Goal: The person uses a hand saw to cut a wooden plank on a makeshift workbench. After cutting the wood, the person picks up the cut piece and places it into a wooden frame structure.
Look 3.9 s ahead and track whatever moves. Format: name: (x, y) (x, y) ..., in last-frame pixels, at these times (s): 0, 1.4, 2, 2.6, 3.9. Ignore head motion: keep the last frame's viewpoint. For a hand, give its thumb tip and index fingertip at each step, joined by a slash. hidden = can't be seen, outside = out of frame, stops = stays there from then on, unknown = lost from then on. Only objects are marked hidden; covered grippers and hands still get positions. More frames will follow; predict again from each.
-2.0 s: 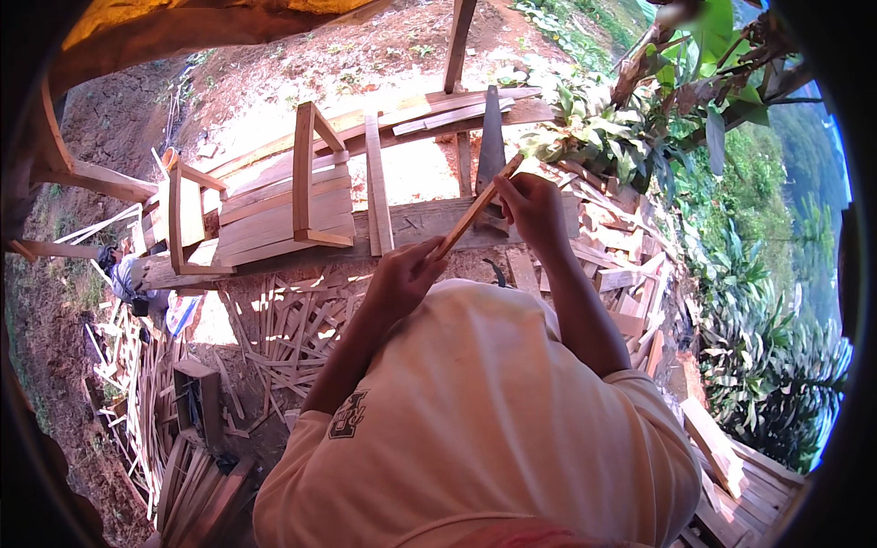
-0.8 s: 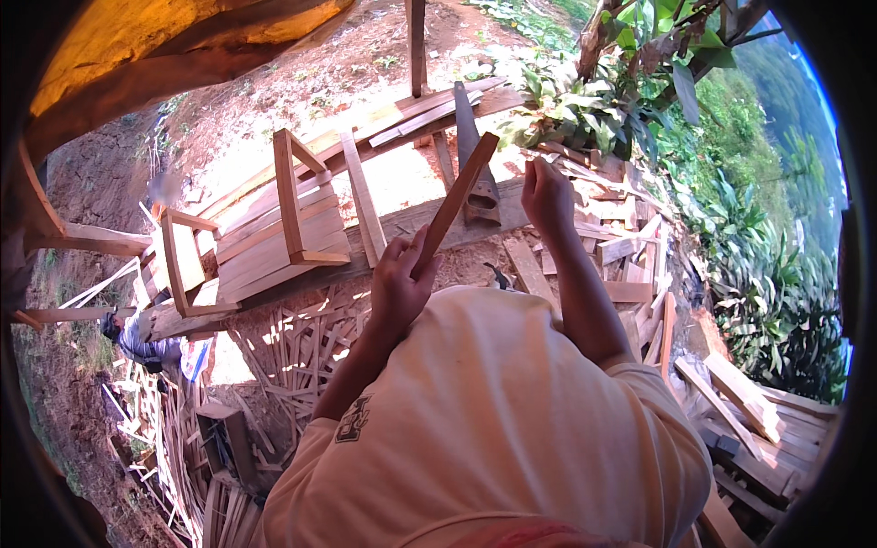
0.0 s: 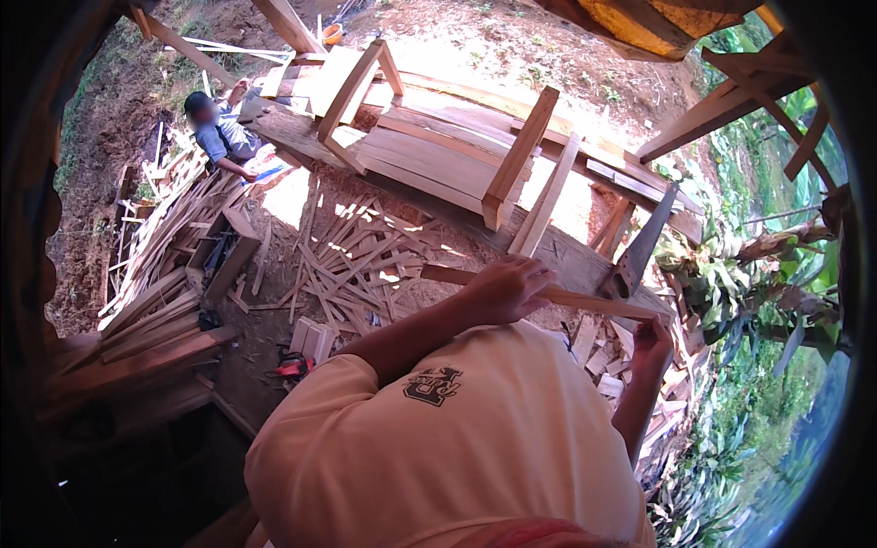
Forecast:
thin wooden slat: (551, 295) (559, 209) (569, 224) (563, 216) (564, 209)
left hand: (546, 301)/(556, 275) (429, 159)/(426, 153) (502, 190)/(490, 192) (489, 192)/(481, 191) (482, 192)/(479, 191)
right hand: (658, 318)/(656, 313) (641, 273)/(640, 272) (636, 277)/(624, 281) (551, 217)/(542, 221) (574, 209)/(566, 213)

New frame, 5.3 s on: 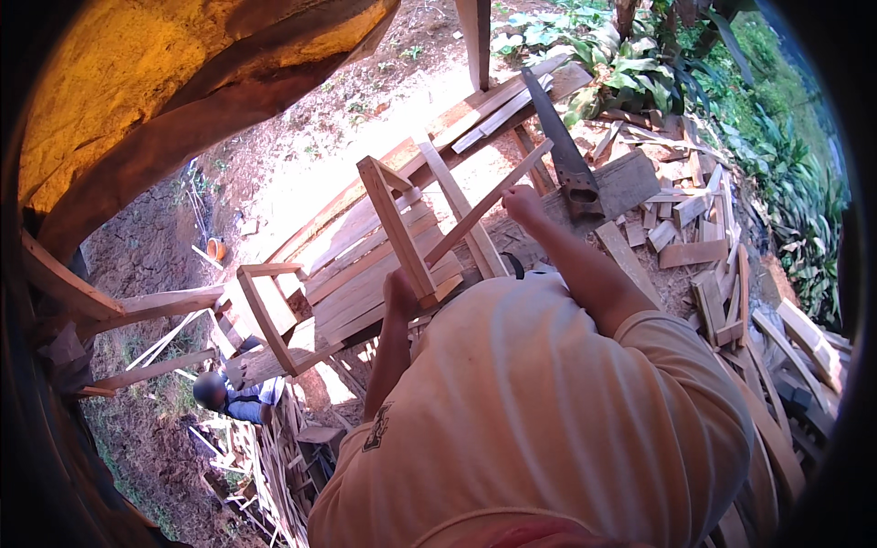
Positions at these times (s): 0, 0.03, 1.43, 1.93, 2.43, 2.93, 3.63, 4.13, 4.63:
thin wooden slat: (478, 212) (480, 211) (473, 209) (482, 216) (475, 216) (476, 217) (474, 220) (476, 218) (460, 221)
left hand: (428, 267)/(422, 277) (428, 266)/(423, 275) (421, 277)/(417, 276) (422, 280)/(415, 276) (410, 278)/(406, 281) (419, 285)/(414, 283) (414, 286)/(409, 284) (412, 286)/(407, 287) (407, 281)/(402, 294)
right hand: (500, 190)/(506, 200) (502, 189)/(506, 200) (498, 181)/(499, 191) (511, 182)/(517, 191) (516, 195)/(514, 196) (507, 189)/(506, 199) (534, 203)/(540, 203) (533, 166)/(536, 173) (556, 169)/(557, 172)

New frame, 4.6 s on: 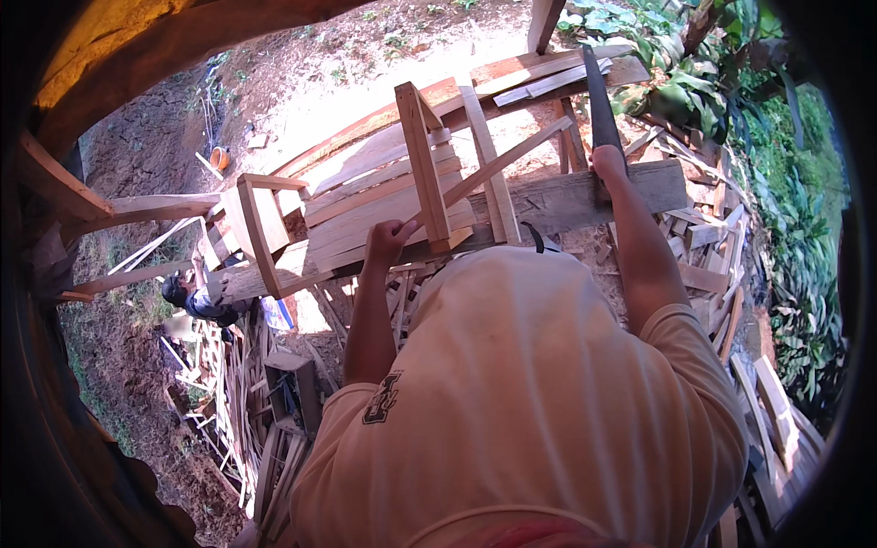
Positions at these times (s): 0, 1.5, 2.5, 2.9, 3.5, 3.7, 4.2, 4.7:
thin wooden slat: (482, 175) (524, 173) (518, 159) (521, 142) (519, 140) (522, 148) (519, 127) (501, 124)
left hand: (414, 224)/(405, 236) (458, 204)/(445, 212) (454, 199)/(449, 212) (451, 195)/(456, 205) (463, 195)/(469, 202) (468, 195)/(474, 202) (467, 189)/(473, 192) (469, 193)/(480, 201)
right hand: (588, 151)/(588, 154) (518, 186)/(517, 188) (502, 177)/(502, 182) (487, 182)/(490, 190) (498, 167)/(497, 181) (502, 167)/(509, 180) (553, 177)/(554, 173) (469, 202)/(473, 209)

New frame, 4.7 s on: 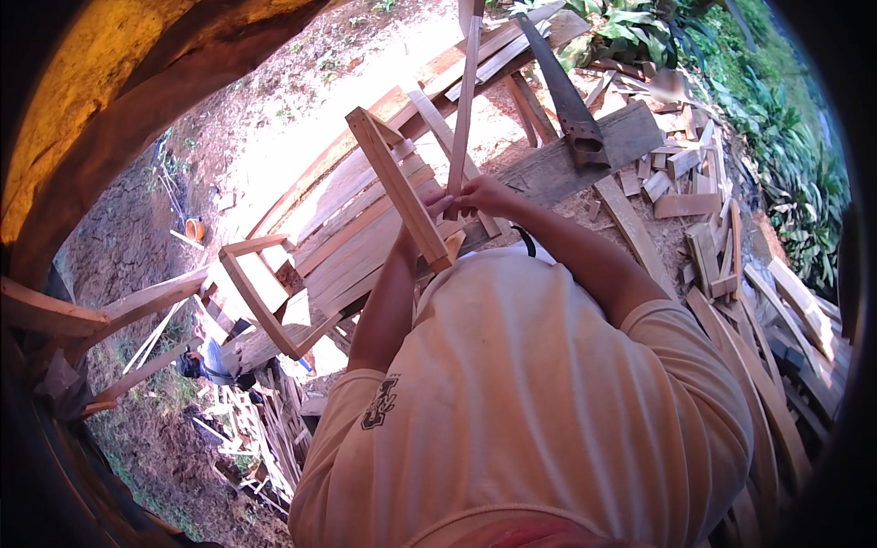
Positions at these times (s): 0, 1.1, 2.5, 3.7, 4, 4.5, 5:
thin wooden slat: (463, 116) (443, 128) (444, 124) (586, 192) (618, 217) (582, 207) (456, 163)
left hand: (452, 196)/(465, 201) (446, 190)/(455, 191) (453, 189)/(459, 196) (365, 193)/(345, 173) (369, 204)/(362, 184) (372, 201)/(363, 183) (366, 216)/(350, 202)
right hand: (454, 203)/(460, 209) (452, 200)/(456, 205) (475, 186)/(473, 193) (624, 182)/(614, 181) (664, 222)/(654, 219) (637, 208)/(625, 205) (507, 137)/(502, 142)

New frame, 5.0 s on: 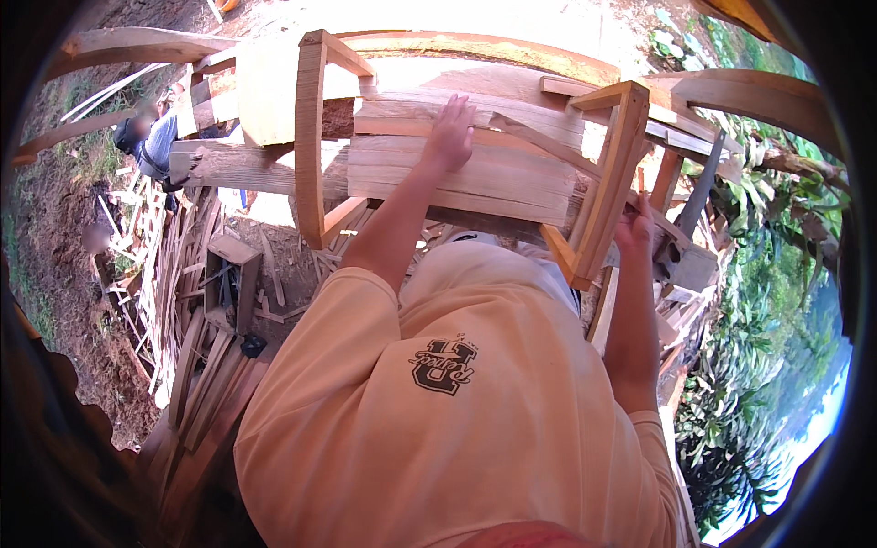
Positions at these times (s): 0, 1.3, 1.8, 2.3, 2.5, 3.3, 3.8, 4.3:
thin wooden slat: (582, 164) (483, 95) stops
left hand: (474, 129)/(472, 102) (367, 91)/(346, 100) (363, 92)/(346, 96) (358, 89)/(347, 97) (358, 87)/(345, 97) (357, 89)/(344, 99) (353, 82)/(351, 86) (349, 88)/(349, 94)
right hand: (641, 195)/(632, 192) (576, 121)/(584, 125) (577, 125)/(582, 122) (580, 120)/(581, 121) (578, 118)/(578, 121) (576, 118)/(581, 124) stops

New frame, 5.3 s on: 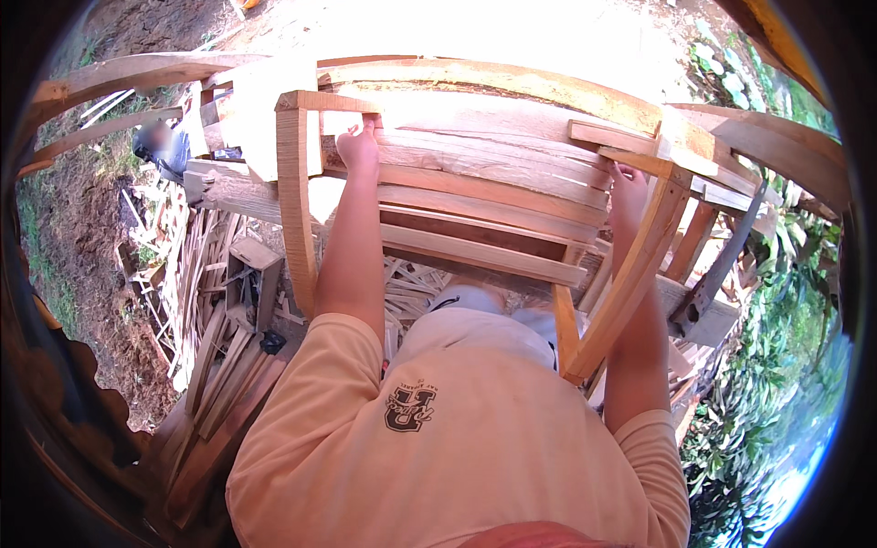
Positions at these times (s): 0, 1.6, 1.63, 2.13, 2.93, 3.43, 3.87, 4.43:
pale wooden seat slat: (480, 253) (474, 237) (476, 236) (470, 243) stops
left hand: (365, 124)/(354, 130) (466, 245)/(467, 231) (467, 243)/(469, 228) (459, 251)/(457, 226) (451, 249)/(449, 241) (453, 254)/(453, 235) (450, 252)/(449, 236) (438, 229)/(436, 227)
right hand: (609, 159)/(612, 165) (586, 243)/(594, 232) (588, 242)/(597, 230) (592, 253)/(597, 245) (579, 256)/(583, 256) (576, 260)/(587, 252) stops

